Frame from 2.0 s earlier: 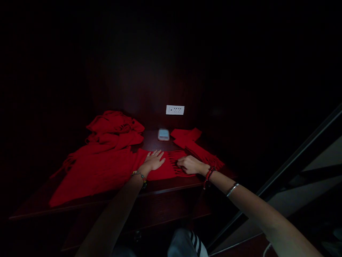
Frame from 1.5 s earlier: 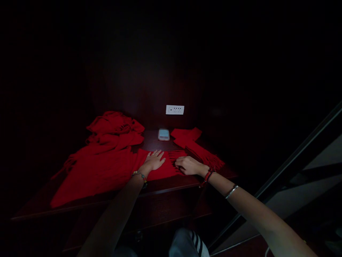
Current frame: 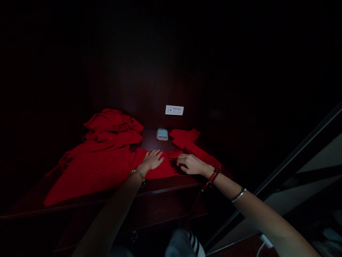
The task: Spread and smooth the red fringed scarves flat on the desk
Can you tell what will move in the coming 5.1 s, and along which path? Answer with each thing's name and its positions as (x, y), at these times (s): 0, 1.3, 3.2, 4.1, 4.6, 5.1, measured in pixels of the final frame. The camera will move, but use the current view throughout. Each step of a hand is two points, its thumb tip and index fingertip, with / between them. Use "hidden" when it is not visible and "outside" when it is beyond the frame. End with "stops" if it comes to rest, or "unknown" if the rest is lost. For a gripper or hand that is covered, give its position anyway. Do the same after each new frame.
left hand: (164, 158)/(162, 152) (159, 157)/(156, 151) (97, 156)/(99, 154) (87, 169)/(89, 161) stops
right hand: (183, 167)/(179, 168) (168, 168)/(168, 158) (128, 165)/(123, 166) (143, 154)/(140, 154) (122, 182)/(108, 179) (119, 163)/(110, 154)

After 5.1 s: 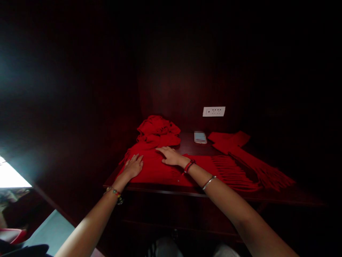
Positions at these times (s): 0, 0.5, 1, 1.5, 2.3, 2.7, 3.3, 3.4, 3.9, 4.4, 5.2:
left hand: (143, 161)/(142, 156) (146, 160)/(143, 155) (145, 161)/(142, 156) (145, 161)/(143, 155) (141, 155)/(136, 151) (154, 152)/(150, 147) (163, 161)/(164, 153) (188, 161)/(186, 153) (166, 158)/(165, 155) (160, 152)/(160, 153) (182, 164)/(181, 163)
right hand: (164, 159)/(157, 151) (185, 154)/(182, 151) (169, 155)/(170, 155) (171, 154)/(169, 148) (164, 153)/(165, 153) unknown

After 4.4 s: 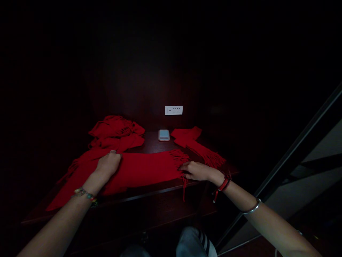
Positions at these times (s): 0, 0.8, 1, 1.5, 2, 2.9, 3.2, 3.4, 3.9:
left hand: (117, 159)/(119, 161) (145, 167)/(144, 167) (140, 166)/(140, 167) (128, 161)/(130, 163) (129, 163)/(132, 163) (161, 175)/(156, 161) (162, 181)/(157, 160) (163, 170)/(157, 157) (167, 162)/(163, 154)
right hand: (185, 175)/(178, 172) (181, 163)/(180, 163) (183, 162)/(183, 163) (185, 162)/(182, 160) (191, 161)/(188, 160) (170, 158)/(171, 155) (176, 153)/(175, 154) (175, 148)/(175, 149) (175, 149)/(175, 149)

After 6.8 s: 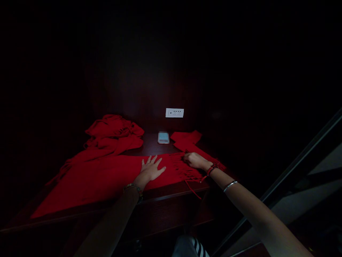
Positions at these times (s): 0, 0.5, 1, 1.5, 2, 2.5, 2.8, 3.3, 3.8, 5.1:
right hand: (188, 161)/(185, 163) (177, 163)/(172, 166) (186, 167)/(180, 170) (194, 167)/(189, 170) (199, 174)/(198, 178) (186, 175)/(182, 177) (196, 169)/(193, 169) (189, 170)/(187, 168) (189, 173)/(188, 172) (181, 167)/(177, 169)

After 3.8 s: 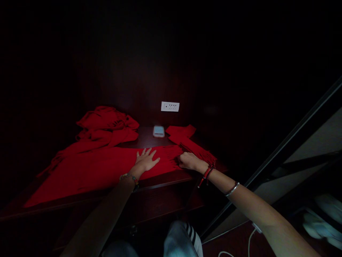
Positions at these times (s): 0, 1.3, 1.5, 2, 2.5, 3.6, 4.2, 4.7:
right hand: (182, 165)/(182, 164) (175, 159)/(171, 161) (179, 161)/(177, 163) (173, 163)/(170, 166) (176, 149)/(172, 149) (170, 151)/(171, 146) (170, 156)/(172, 147) (170, 159)/(170, 149)

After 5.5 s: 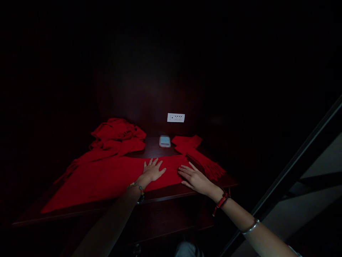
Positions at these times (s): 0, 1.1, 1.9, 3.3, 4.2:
right hand: (182, 183)/(176, 173) (177, 175)/(175, 166) (181, 163)/(182, 157) (179, 181)/(172, 179) (173, 175)/(166, 171)

